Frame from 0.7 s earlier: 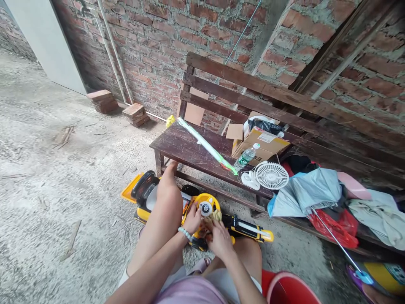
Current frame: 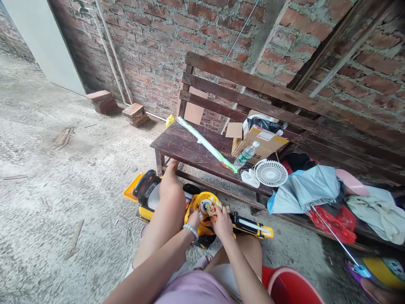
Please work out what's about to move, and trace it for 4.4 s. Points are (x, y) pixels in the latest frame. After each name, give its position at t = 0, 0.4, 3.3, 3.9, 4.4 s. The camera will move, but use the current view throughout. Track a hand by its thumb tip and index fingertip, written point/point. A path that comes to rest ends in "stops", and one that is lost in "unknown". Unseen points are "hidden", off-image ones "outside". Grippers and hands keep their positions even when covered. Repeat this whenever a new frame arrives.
yellow patterned cleaning cloth: (213, 209) (205, 223) (211, 193) (214, 212) (213, 224)
right hand: (214, 219)/(214, 207) (207, 234)/(203, 222) (212, 205)/(208, 194) (211, 221)/(215, 209) (216, 230)/(211, 219)

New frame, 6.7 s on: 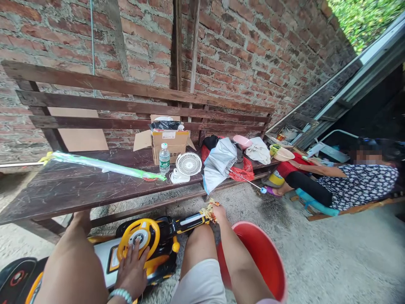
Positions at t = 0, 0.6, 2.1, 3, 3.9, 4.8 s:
yellow patterned cleaning cloth: (209, 210) (200, 213) (207, 213) (204, 222) (208, 227) (191, 229)
left hand: (140, 270)/(147, 247) (153, 261)/(155, 237) (149, 267)/(156, 236) (150, 266)/(156, 236) (150, 267)/(156, 237) (154, 265)/(156, 238)
right hand: (213, 204)/(212, 207) (199, 219)/(198, 215) (205, 219)/(204, 208) (203, 226)/(204, 221) (206, 225)/(210, 216) (195, 241)/(190, 222)

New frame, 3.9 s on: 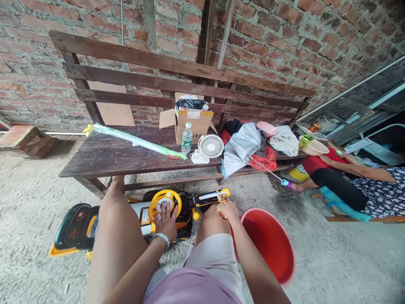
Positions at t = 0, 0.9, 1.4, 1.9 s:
yellow patterned cleaning cloth: (222, 207) (207, 205) (220, 206) (220, 199)
right hand: (221, 205)/(225, 198) (210, 216)/(206, 199) (222, 202)/(222, 199) (211, 193)/(218, 195)

